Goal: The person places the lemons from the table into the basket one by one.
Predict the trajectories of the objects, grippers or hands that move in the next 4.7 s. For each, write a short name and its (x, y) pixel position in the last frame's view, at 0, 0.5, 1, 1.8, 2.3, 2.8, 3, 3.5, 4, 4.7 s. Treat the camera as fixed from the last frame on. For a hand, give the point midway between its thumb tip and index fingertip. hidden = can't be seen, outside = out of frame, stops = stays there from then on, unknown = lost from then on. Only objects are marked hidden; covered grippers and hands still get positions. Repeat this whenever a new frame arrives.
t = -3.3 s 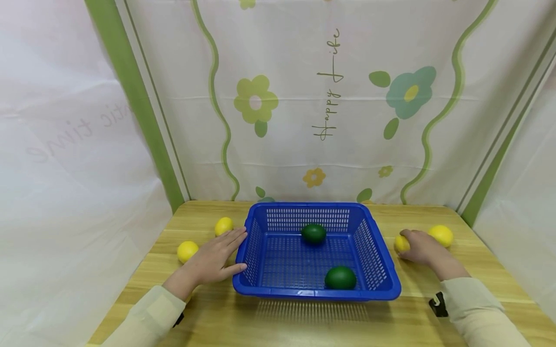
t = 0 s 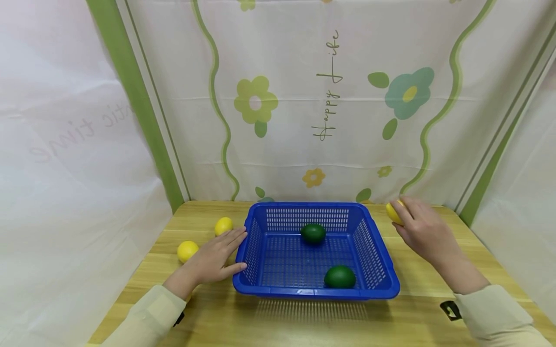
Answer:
yellow lemon: (397, 212) (385, 212) (370, 215) (349, 223) (344, 228) (342, 232) (342, 234) (343, 242) (344, 247) (345, 249)
right hand: (396, 213) (382, 213) (367, 216) (346, 226) (338, 231) (338, 236) (338, 238) (338, 245) (340, 250) (340, 254)

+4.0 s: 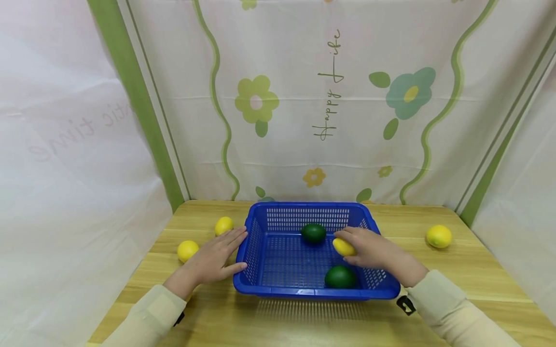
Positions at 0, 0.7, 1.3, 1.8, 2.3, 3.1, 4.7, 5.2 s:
right hand: (340, 250) (341, 254) (340, 249) (342, 244) (352, 234) (387, 214) (433, 219) (435, 223)

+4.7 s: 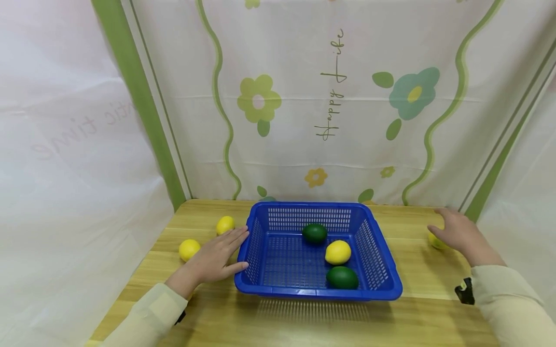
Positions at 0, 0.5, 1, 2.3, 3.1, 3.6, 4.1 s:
yellow lemon: (440, 238) (440, 238) (441, 236) (441, 236) (440, 235) (440, 231) (439, 226)
right hand: (435, 220) (438, 224) (439, 230) (438, 234) (438, 233) (437, 229) (434, 225)

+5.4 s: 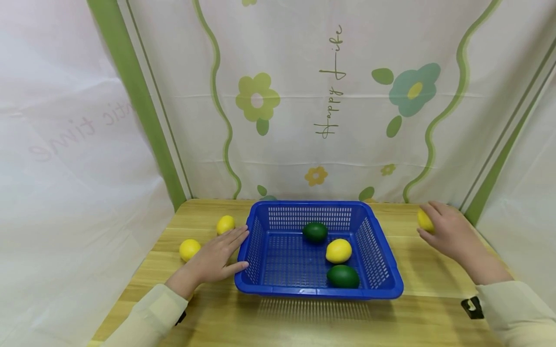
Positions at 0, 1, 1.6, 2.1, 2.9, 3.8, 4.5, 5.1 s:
yellow lemon: (429, 219) (417, 215) (406, 213) (396, 212) (372, 217) (359, 224) (360, 232) (360, 242)
right hand: (425, 221) (411, 216) (401, 215) (390, 216) (366, 222) (353, 230) (352, 237) (354, 245)

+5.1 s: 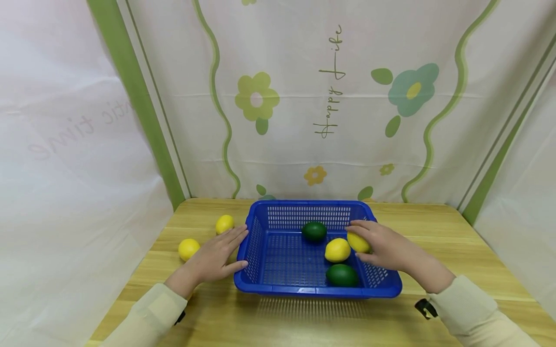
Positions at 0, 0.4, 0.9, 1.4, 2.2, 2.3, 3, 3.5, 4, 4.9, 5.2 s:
yellow lemon: (359, 241) (359, 246) (360, 248) (361, 249) (356, 265) stops
right hand: (353, 244) (354, 250) (354, 252) (355, 252) (358, 248) (358, 247) (361, 242) (369, 244) (378, 250) (388, 268) (388, 268)

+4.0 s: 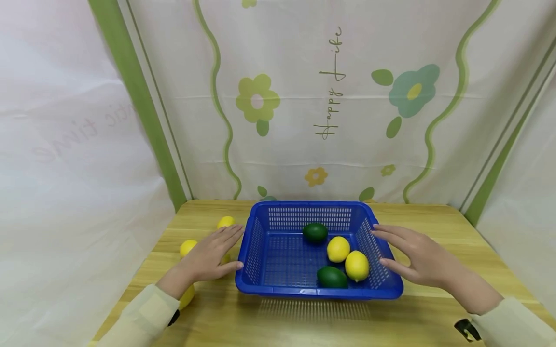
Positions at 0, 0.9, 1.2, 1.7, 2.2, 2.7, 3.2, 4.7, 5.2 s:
left hand: (242, 249) (219, 246) (213, 247) (204, 250) (196, 255) (188, 259) (185, 265) (190, 289) (190, 294)
right hand: (378, 251) (389, 269) (389, 269) unknown

